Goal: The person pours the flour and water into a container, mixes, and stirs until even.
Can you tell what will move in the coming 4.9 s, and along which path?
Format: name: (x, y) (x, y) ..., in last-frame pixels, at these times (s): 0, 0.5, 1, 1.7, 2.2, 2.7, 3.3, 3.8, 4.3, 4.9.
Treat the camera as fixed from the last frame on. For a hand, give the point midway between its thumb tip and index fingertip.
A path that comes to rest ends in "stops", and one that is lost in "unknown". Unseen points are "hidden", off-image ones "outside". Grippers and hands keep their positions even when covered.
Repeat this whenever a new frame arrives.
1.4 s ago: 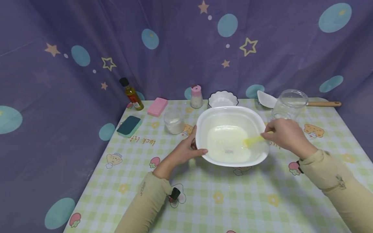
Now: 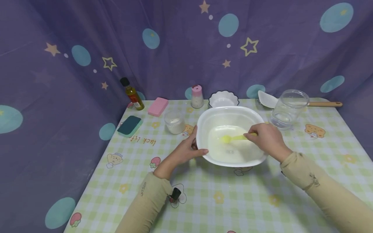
yellow plastic spoon: (238, 138) (254, 132) (260, 140) (239, 150) (230, 141) (238, 131) (252, 131) (261, 136) (256, 148) (236, 149)
right hand: (243, 136) (256, 131) (260, 138) (241, 146) (233, 139) (240, 132) (254, 130) (260, 135) (255, 143) (239, 145)

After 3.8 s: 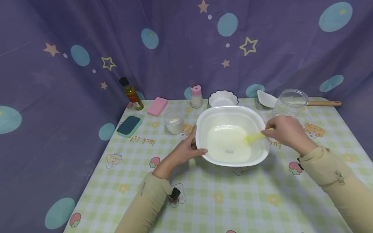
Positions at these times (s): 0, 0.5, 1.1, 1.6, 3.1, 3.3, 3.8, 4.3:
yellow plastic spoon: (260, 135) (255, 148) (235, 148) (231, 137) (259, 145) (255, 149) (237, 149) (229, 137)
right hand: (260, 134) (255, 142) (238, 145) (236, 137) (260, 142) (256, 145) (239, 146) (233, 138)

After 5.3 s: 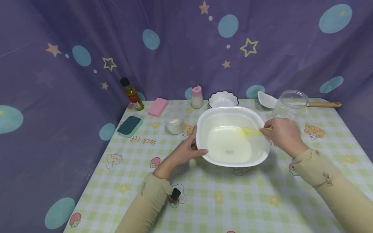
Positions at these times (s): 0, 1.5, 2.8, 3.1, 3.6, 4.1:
yellow plastic spoon: (256, 131) (235, 148) (255, 133) (257, 138) (249, 147) (233, 150)
right hand: (258, 130) (238, 145) (255, 132) (258, 137) (250, 146) (236, 148)

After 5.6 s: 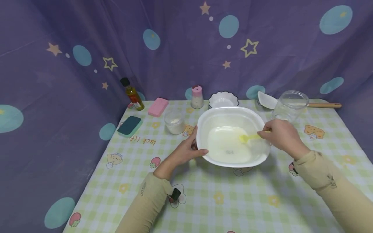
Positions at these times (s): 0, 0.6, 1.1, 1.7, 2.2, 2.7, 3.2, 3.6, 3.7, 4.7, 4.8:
yellow plastic spoon: (255, 136) (254, 139) (252, 138) (250, 139) (246, 139) (245, 133) (248, 132) (251, 131) (252, 131) (260, 134) (261, 134)
right hand: (256, 136) (254, 137) (253, 134) (250, 137) (248, 137) (249, 132) (254, 131) (259, 130) (260, 130) (271, 129) (272, 130)

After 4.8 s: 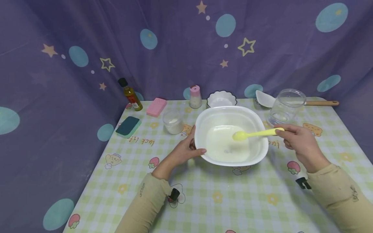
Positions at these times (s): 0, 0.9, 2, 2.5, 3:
yellow plastic spoon: (259, 133) (267, 130) hidden hidden (292, 154)
right hand: (270, 129) (275, 140) unknown

